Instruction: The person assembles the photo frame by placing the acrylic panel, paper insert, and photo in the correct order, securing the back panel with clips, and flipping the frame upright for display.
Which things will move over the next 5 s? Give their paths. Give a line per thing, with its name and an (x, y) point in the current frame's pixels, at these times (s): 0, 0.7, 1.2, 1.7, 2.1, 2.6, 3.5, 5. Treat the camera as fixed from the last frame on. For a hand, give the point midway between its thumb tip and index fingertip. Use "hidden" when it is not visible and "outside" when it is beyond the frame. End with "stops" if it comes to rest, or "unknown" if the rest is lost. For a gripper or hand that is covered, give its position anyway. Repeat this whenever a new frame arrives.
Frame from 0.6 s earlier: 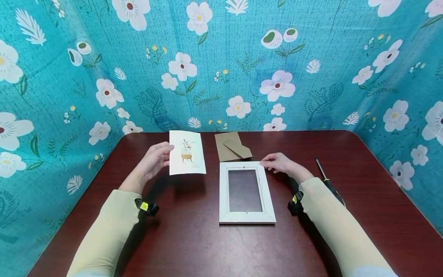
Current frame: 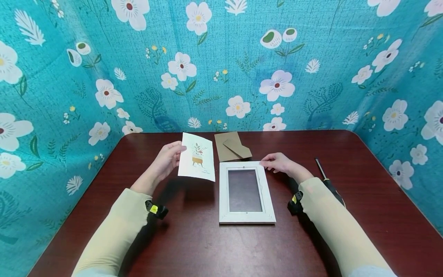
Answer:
photo card with plant illustration: (197, 158) (208, 164) (222, 171) (225, 178) (228, 187) (230, 191) (238, 194) (241, 197)
left hand: (192, 146) (205, 156) (220, 164) (227, 170) (232, 173) (237, 176) (248, 183) (258, 188)

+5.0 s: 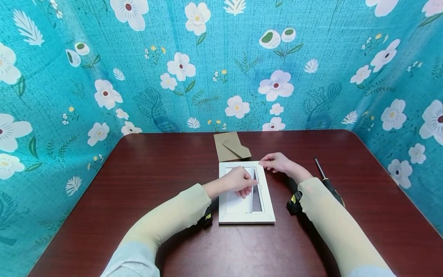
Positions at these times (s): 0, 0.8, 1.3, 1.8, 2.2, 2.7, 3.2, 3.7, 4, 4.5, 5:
left hand: (258, 188) (245, 190) unknown
right hand: (264, 164) (264, 164) (264, 163) (264, 164) (264, 164) (264, 163) (264, 163) (263, 164) (264, 163) (264, 163) (261, 154)

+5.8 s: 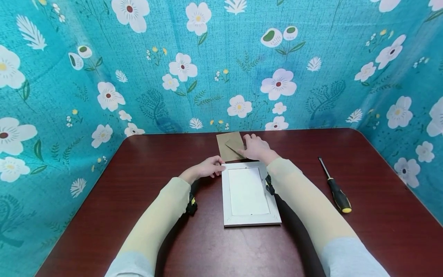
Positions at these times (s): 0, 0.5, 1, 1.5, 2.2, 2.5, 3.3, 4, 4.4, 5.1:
brown back panel with stand: (232, 146) (232, 146) (231, 146) (233, 145) (232, 137) (231, 135) (244, 131) (248, 138) (250, 148) (247, 166)
right hand: (245, 145) (243, 148) (244, 155) (245, 154) (246, 148) (246, 146) (257, 142) (262, 147) (264, 156) (260, 174)

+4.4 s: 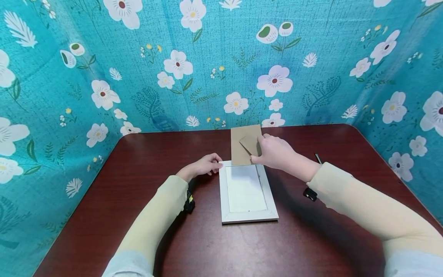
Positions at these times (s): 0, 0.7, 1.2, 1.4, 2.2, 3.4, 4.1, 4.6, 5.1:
brown back panel with stand: (247, 145) (244, 164) (244, 174) (244, 179) (247, 187) stops
right hand: (261, 153) (257, 171) (259, 182) (260, 185) (263, 193) (260, 196) stops

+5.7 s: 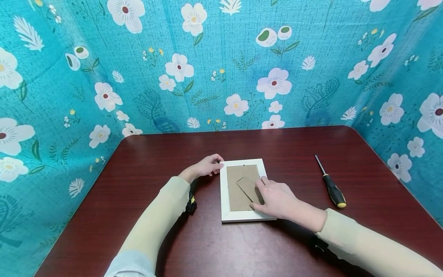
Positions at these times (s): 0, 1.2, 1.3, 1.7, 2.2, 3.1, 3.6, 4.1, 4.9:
black and yellow screwdriver: (329, 182) (329, 182) (329, 182) (329, 182) (329, 182) (329, 183) (329, 182) (322, 169) (302, 179)
right hand: (260, 198) (265, 191) (270, 187) (297, 173) (329, 175) (331, 186) (333, 183) (324, 170) (299, 176)

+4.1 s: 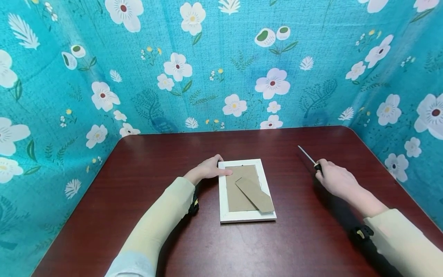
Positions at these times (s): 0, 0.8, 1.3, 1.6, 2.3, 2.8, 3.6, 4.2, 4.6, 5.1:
black and yellow screwdriver: (320, 169) (300, 179) (300, 191) (295, 195) (293, 196) (292, 195) (291, 195) stops
right hand: (322, 170) (298, 176) (295, 188) (289, 192) (286, 193) (286, 193) (284, 194) stops

